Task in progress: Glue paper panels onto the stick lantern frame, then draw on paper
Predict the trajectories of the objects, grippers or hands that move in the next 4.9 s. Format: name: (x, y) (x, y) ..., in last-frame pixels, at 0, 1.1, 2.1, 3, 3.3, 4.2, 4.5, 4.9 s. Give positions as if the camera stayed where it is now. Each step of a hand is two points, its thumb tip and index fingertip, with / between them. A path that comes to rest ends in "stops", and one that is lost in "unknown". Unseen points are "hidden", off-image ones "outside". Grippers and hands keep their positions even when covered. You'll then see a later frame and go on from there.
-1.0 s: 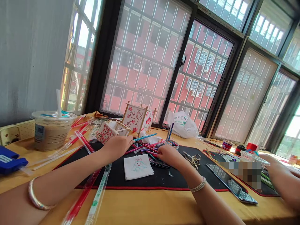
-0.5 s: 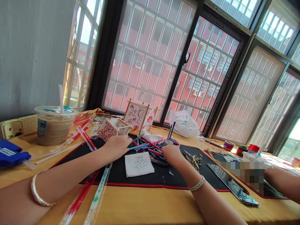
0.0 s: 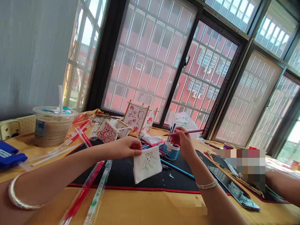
white paper with cartoon drawing: (147, 164) (152, 183) stops
pink marker: (188, 132) (165, 168) (163, 159) (163, 157) (163, 157) (163, 156) stops
left hand: (141, 154)/(137, 156) (141, 169)/(144, 170) (122, 205)/(147, 181) (122, 209)/(146, 181) stops
right hand: (174, 130)/(174, 132) (150, 166)/(153, 165) (143, 165)/(152, 169) (144, 164)/(153, 168) (145, 164)/(153, 168) (144, 163)/(152, 167) (144, 163)/(152, 167) (146, 162)/(154, 165)

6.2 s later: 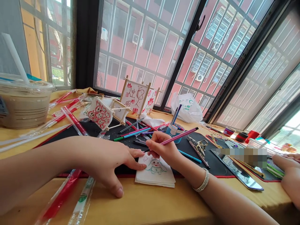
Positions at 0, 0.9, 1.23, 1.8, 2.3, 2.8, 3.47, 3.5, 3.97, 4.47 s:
white paper with cartoon drawing: (155, 171) (155, 171) (155, 171) (155, 171) (155, 171) (155, 171) (155, 171) (155, 171) (154, 164) (147, 153)
pink marker: (172, 139) (166, 144) (165, 143) (165, 140) (164, 140) (165, 141) (186, 131) (186, 131) (187, 134) (173, 133)
left hand: (120, 200)/(148, 167) (120, 199)/(147, 169) (120, 198)/(148, 170) (118, 199)/(147, 169) (119, 199)/(148, 169) (118, 198)/(148, 169) (145, 159)/(139, 154) (145, 159)/(139, 153) (146, 153)/(145, 148) (128, 173)/(144, 162)
right hand: (144, 142)/(154, 148) (141, 151)/(151, 155) (140, 152)/(150, 156) (141, 153)/(151, 156) (143, 151)/(152, 155) (143, 150)/(154, 154) (165, 117)/(166, 125) (165, 117)/(166, 125) (163, 117)/(164, 124) (144, 135)/(155, 141)

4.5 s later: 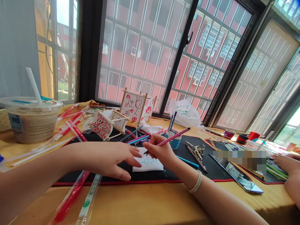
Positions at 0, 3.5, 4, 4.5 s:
pink marker: (168, 140) (158, 144) (159, 145) (159, 148)
right hand: (141, 143)/(152, 148) (141, 156)/(149, 157) stops

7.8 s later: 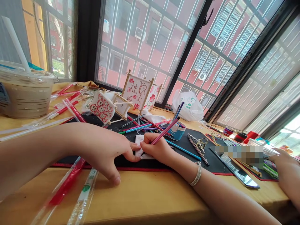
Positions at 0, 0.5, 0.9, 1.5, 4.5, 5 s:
white paper with cartoon drawing: (147, 148) (150, 148) (149, 148) (142, 169) (131, 169) (131, 169)
pink marker: (162, 135) (180, 126) (187, 123) (168, 131) (165, 137) (166, 136)
left hand: (115, 184)/(142, 162) (130, 156)/(139, 156) (141, 140)/(144, 135) (143, 148)/(143, 146) unknown
right hand: (141, 144)/(149, 147) (157, 122)/(163, 131) (166, 112)/(167, 122) (147, 127)/(149, 130) (144, 144)/(152, 148) (146, 142)/(154, 145)

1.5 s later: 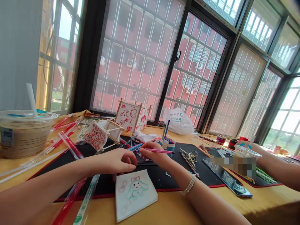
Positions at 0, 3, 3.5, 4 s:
white paper with cartoon drawing: (135, 194) (123, 196) stops
pink marker: (157, 151) (155, 157) stops
right hand: (138, 150)/(140, 151) (135, 167)/(143, 169) (137, 164)/(145, 167) (137, 164)/(145, 167)

